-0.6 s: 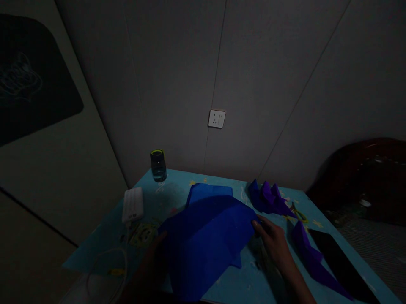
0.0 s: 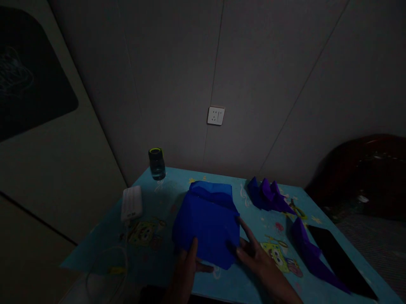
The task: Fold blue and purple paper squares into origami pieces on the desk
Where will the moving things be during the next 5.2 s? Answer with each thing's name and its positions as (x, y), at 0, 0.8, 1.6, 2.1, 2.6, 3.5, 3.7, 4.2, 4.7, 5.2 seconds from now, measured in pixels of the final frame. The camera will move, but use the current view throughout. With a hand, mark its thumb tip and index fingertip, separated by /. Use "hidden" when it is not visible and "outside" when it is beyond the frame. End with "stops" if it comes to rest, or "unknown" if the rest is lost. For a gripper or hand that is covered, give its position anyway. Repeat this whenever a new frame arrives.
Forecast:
blue paper sheet: (208, 226) (212, 224) (209, 218) stops
left hand: (195, 247)/(199, 241) (192, 239)/(193, 231) (196, 236)/(198, 223) (197, 242)/(200, 228) (198, 244)/(194, 224) (200, 246)/(197, 228) stops
right hand: (240, 247)/(238, 218) (238, 243)/(238, 228) (220, 237)/(215, 224) (192, 197)/(196, 187) (230, 211)/(230, 204) (229, 216)/(229, 207) (229, 217)/(229, 209) (232, 216)/(231, 209) (264, 212)/(262, 203) (254, 208)/(254, 203)

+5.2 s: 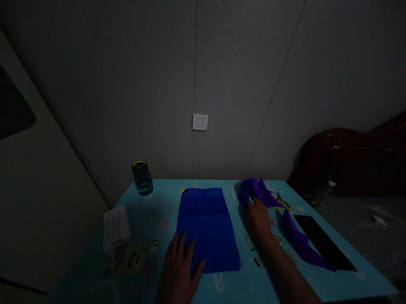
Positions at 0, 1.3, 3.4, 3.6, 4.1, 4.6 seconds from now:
blue origami boat paper: (246, 192) (206, 211) (208, 210) (209, 214) (208, 216) (205, 206)
left hand: (199, 260)/(195, 241) (201, 210)/(200, 193) (194, 211)/(196, 208) (190, 209)/(191, 206) (195, 207)/(196, 204) (178, 200)/(181, 198)
right hand: (246, 208)/(246, 203) (214, 219)/(209, 212) (224, 211)/(222, 202) (226, 206)/(224, 200) (226, 204)/(222, 203) (234, 198)/(231, 198)

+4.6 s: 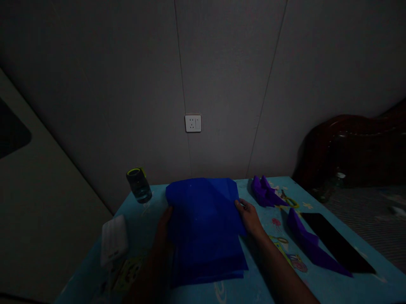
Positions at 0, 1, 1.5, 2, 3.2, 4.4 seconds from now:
blue origami boat paper: (204, 210) (210, 262) (199, 263) (207, 256) (192, 241) (209, 234)
left hand: (174, 207)/(179, 204) (181, 271)/(189, 276) (192, 279)/(194, 278) (194, 281)/(195, 266) (185, 272)/(187, 262) (188, 199)/(190, 193)
right hand: (233, 200)/(231, 200) (234, 201)/(231, 200) (235, 211)/(234, 199) (243, 258)/(235, 245) (198, 241)/(197, 219) (199, 238)/(198, 220)

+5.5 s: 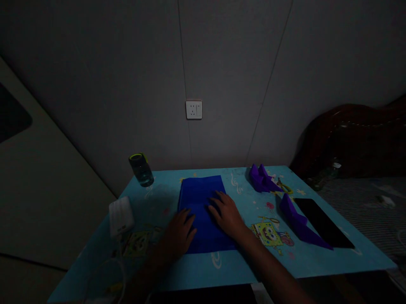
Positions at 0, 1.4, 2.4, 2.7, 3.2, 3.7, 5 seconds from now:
purple origami boat paper: (257, 178) (233, 179) (208, 223) (211, 227) (210, 226) (208, 226) (206, 230)
left hand: (194, 229)/(196, 217) (199, 226)/(201, 213) (203, 225)/(207, 211) (205, 234)/(209, 216) (203, 231)/(206, 215) stops
right hand: (210, 208)/(209, 199) (241, 197)/(239, 195) (212, 223)/(213, 216) (217, 225)/(217, 221) (217, 226)/(214, 219) (220, 225)/(215, 218) (228, 227)/(221, 221)

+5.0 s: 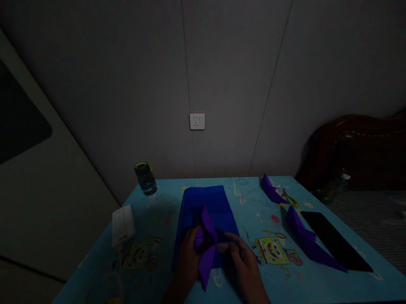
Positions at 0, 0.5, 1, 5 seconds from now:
purple origami boat paper: (207, 242) (212, 241) (220, 248) (211, 240)
left hand: (204, 241)/(205, 226) (208, 244)/(209, 224) (206, 247)/(206, 221) (218, 273)/(220, 280)
right hand: (230, 241)/(222, 234) (221, 241)/(218, 228) (231, 234)/(222, 237) (244, 259)/(243, 235)

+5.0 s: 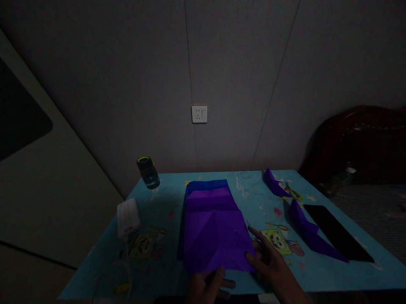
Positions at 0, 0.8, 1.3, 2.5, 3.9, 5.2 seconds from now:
purple origami boat paper: (214, 232) (213, 220) (212, 218) stops
left hand: (222, 264)/(224, 270) (195, 248)/(196, 239) (189, 242)/(191, 238) (191, 188)/(196, 186) (197, 251)/(201, 234) (196, 251)/(200, 235)
right hand: (247, 251)/(246, 228) (245, 239)/(238, 229) (225, 246)/(217, 235) (217, 249)/(211, 242) (219, 246)/(212, 242) (219, 247)/(213, 242)

